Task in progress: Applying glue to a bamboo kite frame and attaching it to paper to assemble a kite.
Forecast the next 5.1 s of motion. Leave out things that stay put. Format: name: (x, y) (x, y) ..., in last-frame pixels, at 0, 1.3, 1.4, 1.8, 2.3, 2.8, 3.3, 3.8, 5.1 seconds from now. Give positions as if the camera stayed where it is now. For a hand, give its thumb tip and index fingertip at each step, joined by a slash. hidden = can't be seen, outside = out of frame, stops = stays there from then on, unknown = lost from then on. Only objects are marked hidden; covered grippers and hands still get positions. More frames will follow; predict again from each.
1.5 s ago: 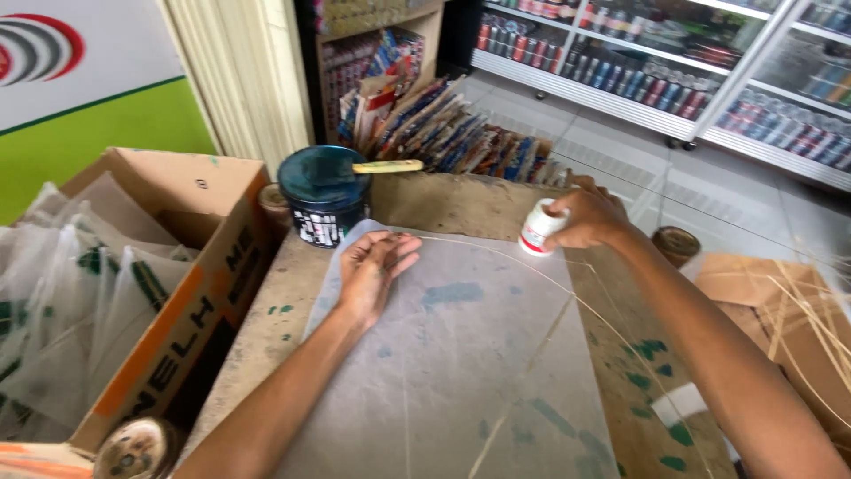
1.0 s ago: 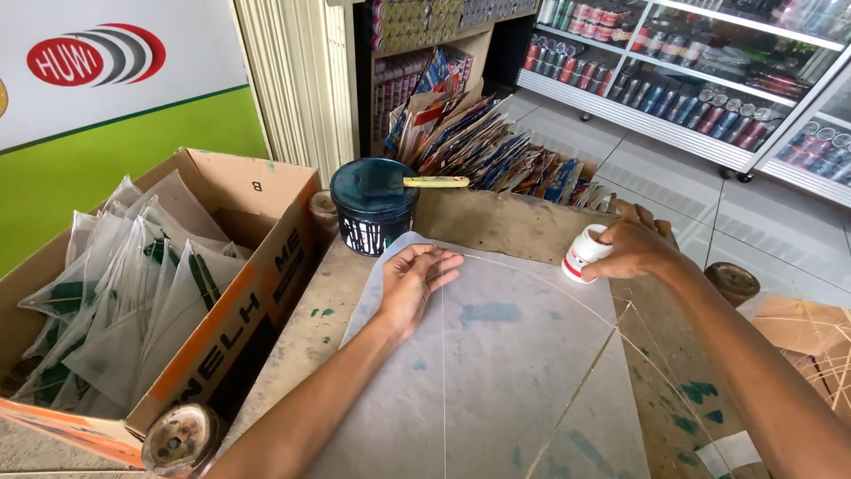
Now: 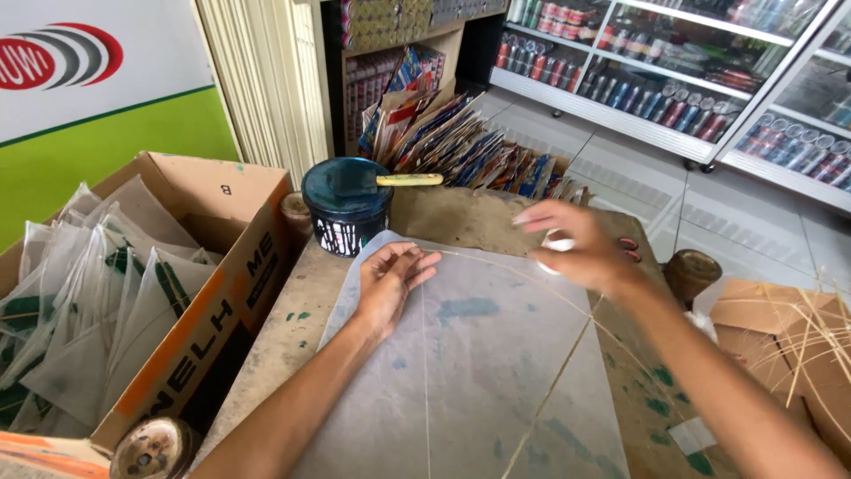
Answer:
right hand: (535, 263)/(521, 220) (459, 273)/(435, 248) (463, 274)/(438, 249) (455, 272)/(427, 253) (457, 266)/(430, 249) (463, 272)/(440, 254) (457, 270)/(429, 249) (461, 275)/(437, 252) (450, 281)/(433, 253)

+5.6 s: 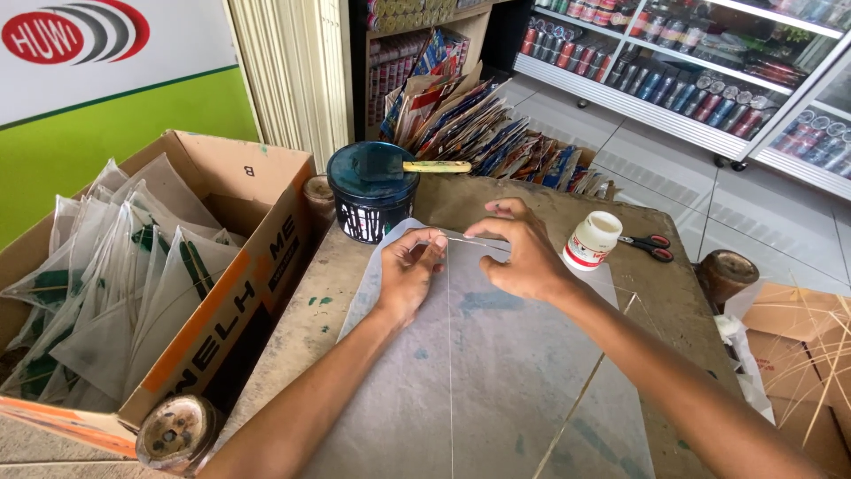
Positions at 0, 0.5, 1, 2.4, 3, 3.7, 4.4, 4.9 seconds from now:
bamboo kite frame with string: (589, 382) (587, 383) (583, 375) (597, 372) (607, 372) stops
right hand: (483, 263)/(464, 234) (491, 263)/(469, 237) (613, 208)/(595, 199) (581, 209)/(591, 237) (583, 193)/(542, 202) (480, 236)/(454, 238) (482, 237)/(453, 236) (491, 240)/(466, 239)

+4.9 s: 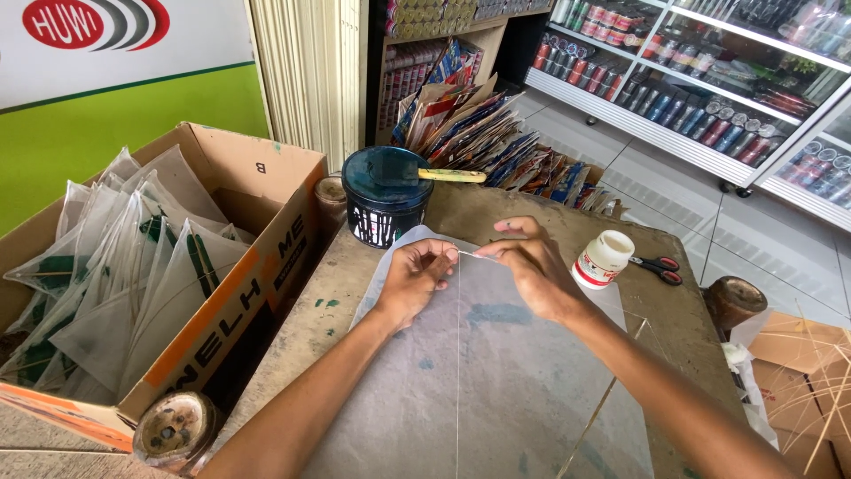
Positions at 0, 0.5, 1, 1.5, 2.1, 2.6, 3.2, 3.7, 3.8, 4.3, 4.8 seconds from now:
right hand: (501, 252)/(476, 250) (507, 257)/(481, 255) (508, 259)/(485, 255) (509, 250)/(487, 247) (479, 233)/(460, 243) (486, 236)/(466, 242) (495, 258)/(469, 249) (495, 253)/(476, 253) (496, 253)/(476, 254) (487, 239)/(466, 243) (490, 246)/(470, 245)

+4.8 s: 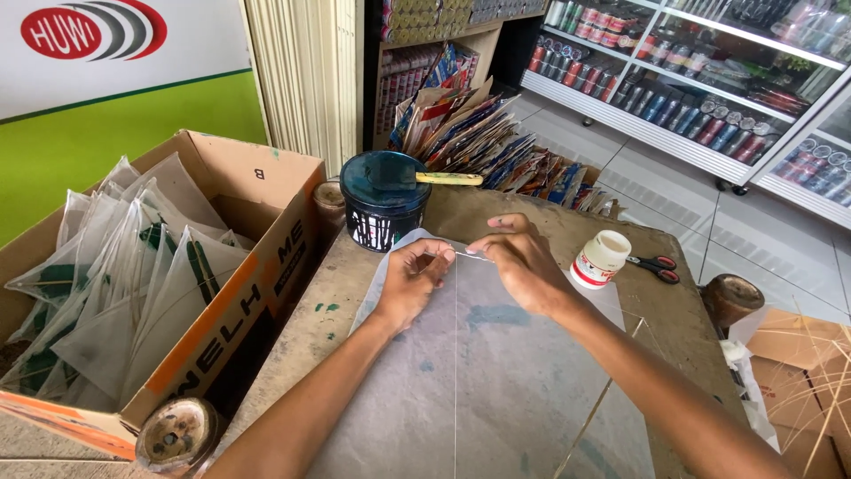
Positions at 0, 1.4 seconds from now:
right hand: (487, 247)/(468, 247) (571, 297)/(560, 249)

